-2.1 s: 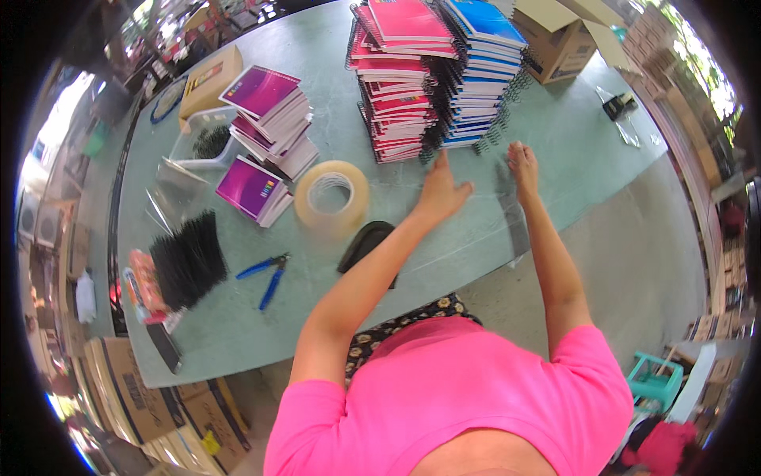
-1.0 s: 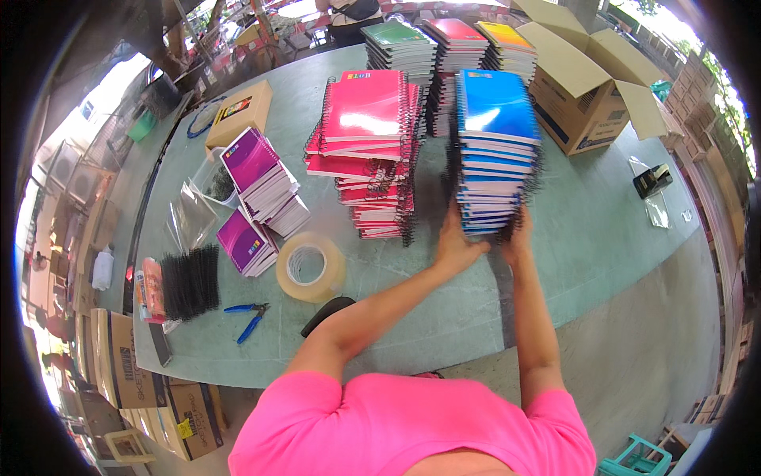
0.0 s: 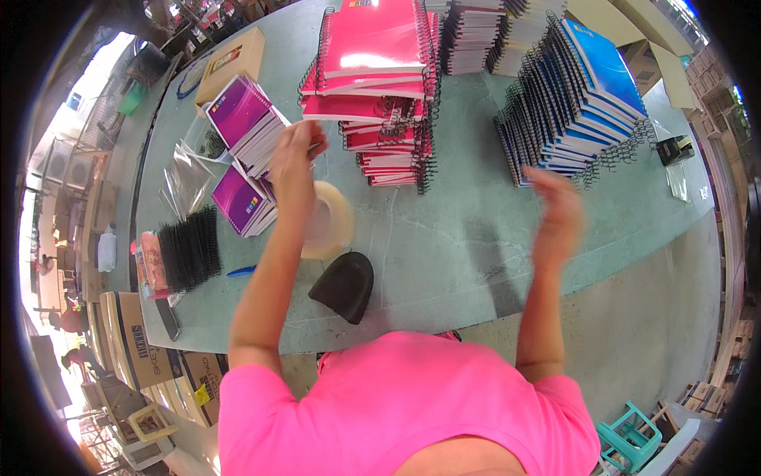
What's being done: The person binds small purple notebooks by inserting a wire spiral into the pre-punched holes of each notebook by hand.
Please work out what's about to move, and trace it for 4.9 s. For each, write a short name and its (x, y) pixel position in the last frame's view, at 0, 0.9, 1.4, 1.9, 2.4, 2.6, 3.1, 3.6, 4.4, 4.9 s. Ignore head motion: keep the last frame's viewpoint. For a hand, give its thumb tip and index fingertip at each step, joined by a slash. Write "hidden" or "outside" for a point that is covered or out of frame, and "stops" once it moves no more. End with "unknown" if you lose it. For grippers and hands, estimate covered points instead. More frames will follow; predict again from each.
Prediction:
stack of pink spiral notebooks: (378, 89) (471, 75) (467, 74) (493, 77) stops
small purple notebook: (239, 109) (239, 109) (239, 109) (239, 109) (239, 109) (239, 109) (239, 109) (239, 109) (231, 106) (326, 200)
left hand: (296, 131)/(312, 125) (412, 80)/(442, 94) (422, 89)/(437, 101) (438, 86)/(451, 101) (430, 185)/(441, 184) outside outside (227, 271)/(177, 236) (218, 139)/(218, 113) (316, 212)/(312, 198)
right hand: (556, 195)/(537, 171) (513, 120)/(491, 109) (517, 121)/(500, 119) (521, 122)/(507, 113) (533, 199)/(516, 187) (459, 218)/(446, 214) (320, 223)/(319, 214) (320, 200)/(323, 173) (320, 168)/(326, 144) (331, 202)/(337, 191)

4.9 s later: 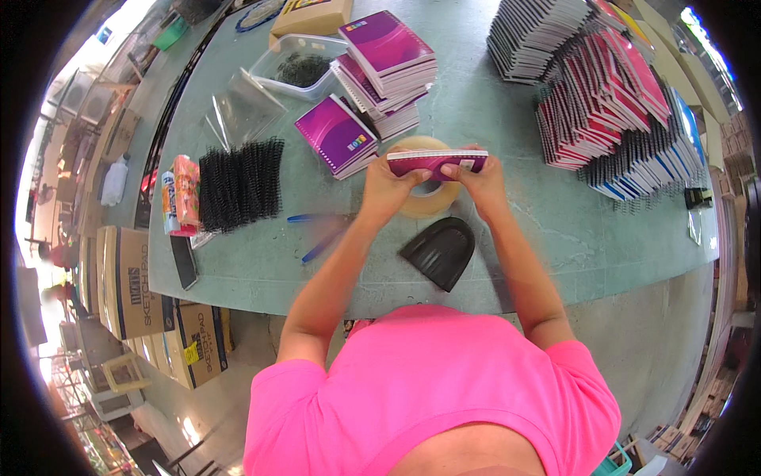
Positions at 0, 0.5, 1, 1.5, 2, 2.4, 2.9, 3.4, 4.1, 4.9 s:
small purple notebook: (438, 164) (423, 155) (412, 166) (423, 162) (412, 161) (409, 160) (396, 163) (395, 165) (402, 158) (418, 163)
black rubber pad: (439, 252) (439, 252) (439, 252) (439, 252) (439, 252) (439, 252) (439, 252) (439, 252) (439, 252) (397, 209)
black wire spiral: hidden hidden hidden hidden (275, 143) (350, 176) (349, 173) (354, 164) (342, 163) (382, 161)
left hand: (427, 173)/(423, 158) (400, 167)/(401, 155) (368, 190)/(375, 175) (276, 157)/(262, 164) (276, 142)/(273, 139) (349, 184)/(344, 171) (351, 177)/(347, 168) (365, 163)/(356, 154) (421, 238)/(412, 224) (389, 203)/(403, 188)
right hand: (441, 168)/(447, 158) (429, 152)/(438, 137) (406, 170)/(415, 160) (418, 149)/(427, 146) (415, 158)/(424, 156) (412, 157)/(417, 153) (395, 158)/(390, 153) (389, 163)/(384, 159) (379, 155)/(376, 137) (429, 154)/(423, 153)

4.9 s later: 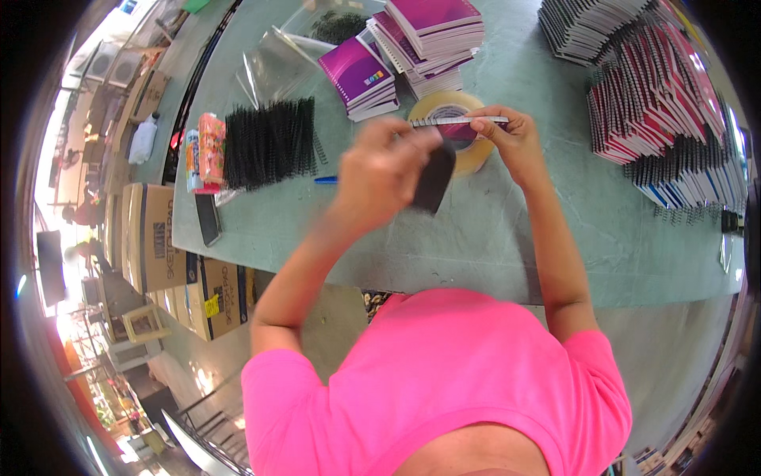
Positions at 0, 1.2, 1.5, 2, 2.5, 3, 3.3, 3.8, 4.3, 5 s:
small purple notebook: (458, 129) (456, 125) (473, 135) (484, 137) (470, 136) (457, 137) (457, 148) (510, 179) (544, 112) (529, 105)
small purple notebook: (434, 12) (434, 12) (434, 12) (434, 12) (434, 12) (434, 12) (434, 12) (434, 12) (427, 3) (475, 117)
black rubber pad: (430, 176) (458, 195) (451, 209) stops
black wire spiral: (419, 123) (426, 113) (428, 118) (447, 122) (420, 123) (419, 119) (418, 128) (471, 140) (523, 103) (520, 95)
left hand: (423, 169)/(439, 154) (458, 174)/(467, 158) (454, 134)/(457, 112) (469, 136)/(465, 113) (473, 143)/(479, 122) (492, 152)/(492, 132) (489, 159)/(491, 141) (517, 164)/(527, 140) (422, 36)/(426, 18) (423, 124)/(436, 117)
right hand: (470, 120)/(464, 118) (473, 139)/(463, 123) (469, 134)/(460, 120) (481, 146)/(479, 134) (479, 146)/(478, 140) (480, 151)/(480, 142) (479, 154)/(480, 143) (516, 174)/(515, 153) (542, 139)/(542, 122) (496, 113)/(496, 79)

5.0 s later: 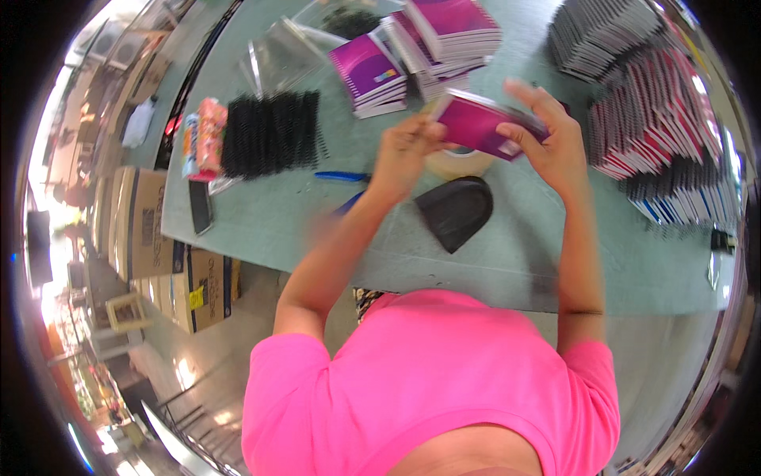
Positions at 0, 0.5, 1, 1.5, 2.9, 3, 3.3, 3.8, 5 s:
small purple notebook: (485, 124) (460, 117) (489, 146) (473, 146) (430, 137) (432, 139) (431, 137) (440, 133) (446, 134)
black rubber pad: (455, 212) (455, 212) (455, 212) (455, 212) (455, 212) (455, 212) (455, 212) (456, 213) (408, 180)
black wire spiral: hidden hidden hidden (329, 106) (381, 126) (382, 124) (386, 128) (368, 130) (386, 122)
left hand: (433, 127)/(445, 121) (317, 114)/(303, 121) (309, 113)/(298, 122) (334, 115)/(325, 118) (384, 124)/(377, 112) (384, 131)/(379, 119) (388, 130)/(380, 115) (446, 213)/(450, 180) (402, 147)/(417, 131)
right hand: (506, 122)/(509, 89) (473, 109)/(470, 101) (491, 125)/(486, 118) (474, 127)/(471, 123) (418, 126)/(419, 120) (418, 125)/(420, 119) (417, 126)/(418, 114) (456, 126)/(457, 114) (469, 131)/(469, 126)

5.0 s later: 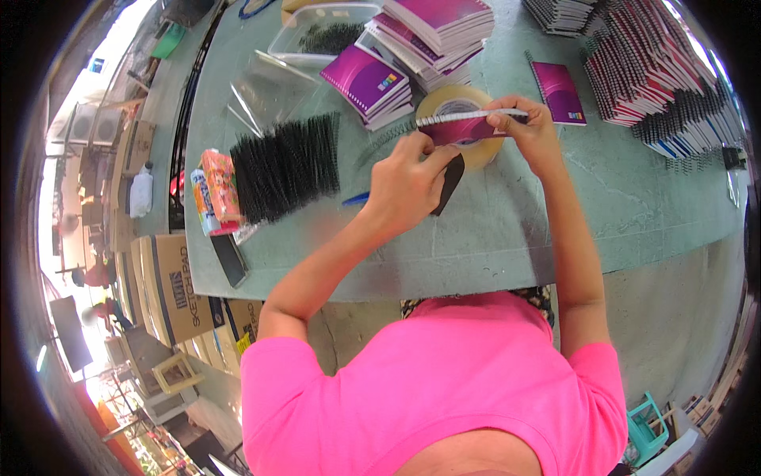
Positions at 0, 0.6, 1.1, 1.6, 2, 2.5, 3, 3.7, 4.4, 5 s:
small purple notebook: (466, 125) (475, 122) (478, 117) (486, 118) (480, 114) (480, 123) (486, 124) (482, 124) (470, 132) (558, 95)
black rubber pad: (445, 181) (436, 125) (465, 150) (472, 147) (481, 151) (478, 207) stops
black wire spiral: (404, 127) (392, 134) (381, 140) (394, 126) (465, 108) (474, 115) (459, 123) (457, 117) (443, 128) (537, 89)
left hand: (429, 149)/(440, 130) (418, 112)/(422, 88) (439, 130)/(443, 109) (444, 116)/(445, 96) (469, 138)/(466, 120) (472, 127)/(460, 110) (488, 121)/(473, 107) (487, 119)/(479, 102) (490, 125)/(491, 103) (519, 145)/(514, 115)
right hand: (486, 117)/(484, 112) (475, 113)/(471, 109) (468, 120)/(462, 110) (478, 131)/(464, 117) (479, 126)/(462, 112) (481, 126)/(473, 115) (488, 127)/(478, 118) (493, 123)/(483, 117) (500, 128)/(494, 112) (562, 98)/(570, 81)

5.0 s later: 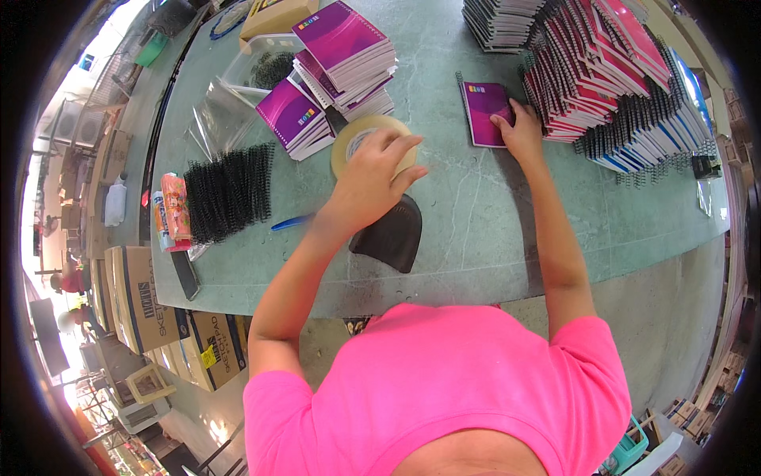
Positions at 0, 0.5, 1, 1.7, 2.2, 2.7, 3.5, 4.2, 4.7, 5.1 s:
small purple notebook: (487, 114) (481, 115) (472, 116) (464, 118) stops
small purple notebook: (289, 112) (289, 112) (287, 121) (369, 156) (351, 177) (351, 175) (349, 159) (353, 156) (353, 157) (370, 149)
black rubber pad: (390, 234) (390, 234) (390, 234) (390, 234) (390, 234) (390, 234) (390, 234) (390, 234) (390, 234) (381, 220)
black wire spiral: (465, 109) (456, 113) (446, 116) (433, 116) stops
black wire spiral: hidden hidden hidden hidden hidden (274, 151) (310, 160) (317, 163) (314, 167) (304, 164)
left hand: (421, 173)/(417, 142) (357, 172)/(356, 158) (303, 161)/(299, 147) (365, 173)/(354, 158) (373, 184)/(368, 167) (279, 157)/(268, 156) (317, 165)/(310, 160) (314, 182)/(310, 178) (315, 174)/(304, 165) (365, 207)/(349, 181)
right hand: (495, 116)/(506, 98) (495, 113)/(499, 101) (465, 117)/(466, 93) (386, 158)/(384, 140) (356, 167)/(355, 149) (355, 171)/(340, 163) (344, 156)/(330, 148) (344, 162)/(342, 154) (335, 160)/(327, 148) (384, 139)/(380, 126)

